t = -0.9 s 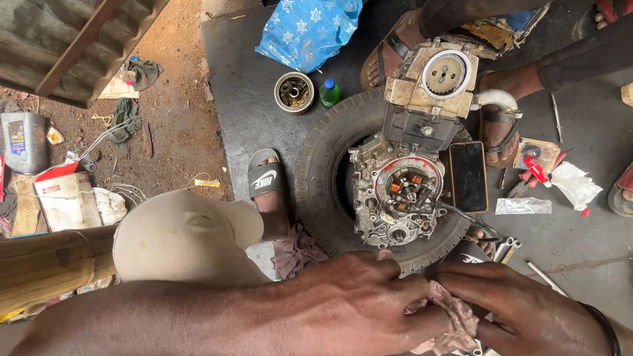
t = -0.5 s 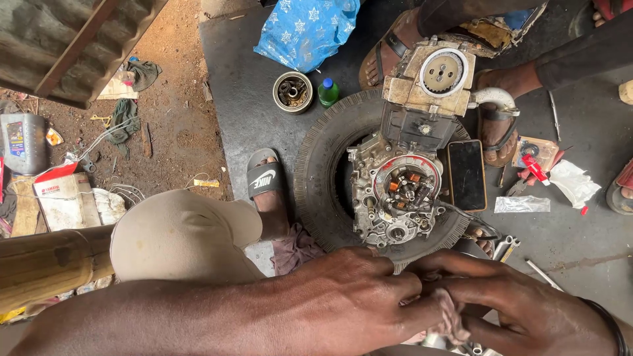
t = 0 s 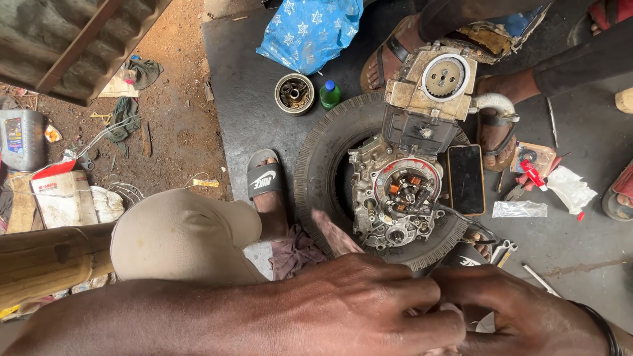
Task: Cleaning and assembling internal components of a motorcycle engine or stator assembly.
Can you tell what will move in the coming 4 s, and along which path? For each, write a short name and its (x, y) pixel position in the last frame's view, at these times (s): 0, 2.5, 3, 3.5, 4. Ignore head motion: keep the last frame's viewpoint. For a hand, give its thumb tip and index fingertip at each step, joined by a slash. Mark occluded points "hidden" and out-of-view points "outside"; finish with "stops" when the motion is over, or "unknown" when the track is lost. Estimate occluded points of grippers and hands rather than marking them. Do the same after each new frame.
left hand: outside/(424, 329) (371, 287)/(403, 235) (381, 288)/(412, 232) (382, 284)/(414, 232) (390, 287)/(421, 232)

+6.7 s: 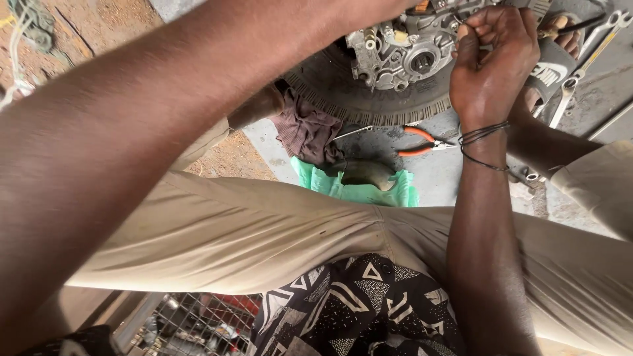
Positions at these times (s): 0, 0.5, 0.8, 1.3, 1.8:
right hand: (469, 32)/(471, 26) (468, 24)/(474, 22) (467, 12)/(470, 20) (456, 10)/(463, 12) (464, 11)/(469, 9)

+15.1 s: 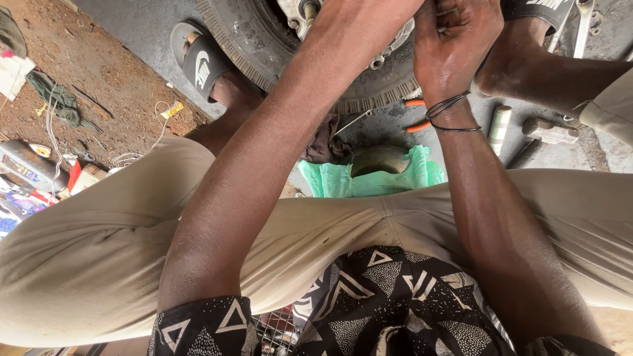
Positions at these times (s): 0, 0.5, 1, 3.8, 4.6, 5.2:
right hand: outside/(428, 8) outside/(441, 10) (438, 16)/(446, 24) (438, 35)/(439, 28) (332, 123)/(325, 115) (424, 176)/(405, 165)

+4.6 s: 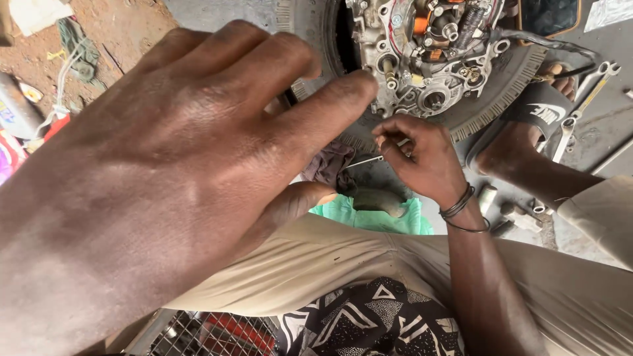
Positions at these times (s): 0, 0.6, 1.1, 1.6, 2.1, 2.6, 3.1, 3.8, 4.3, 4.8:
pink cleaning rag: hidden hidden hidden hidden (398, 217) (401, 190) (357, 181) (407, 189) (417, 192) (422, 192)
left hand: (313, 199)/(351, 87) (304, 198)/(348, 89) (327, 188)/(370, 115) (423, 262)/(503, 145) (355, 133)/(362, 82) (387, 192)/(400, 139) (365, 275)/(338, 200) (404, 190)/(407, 178) (425, 198)/(426, 174) (423, 203)/(425, 183)
right hand: (381, 141)/(376, 131) (486, 214)/(471, 199) unknown

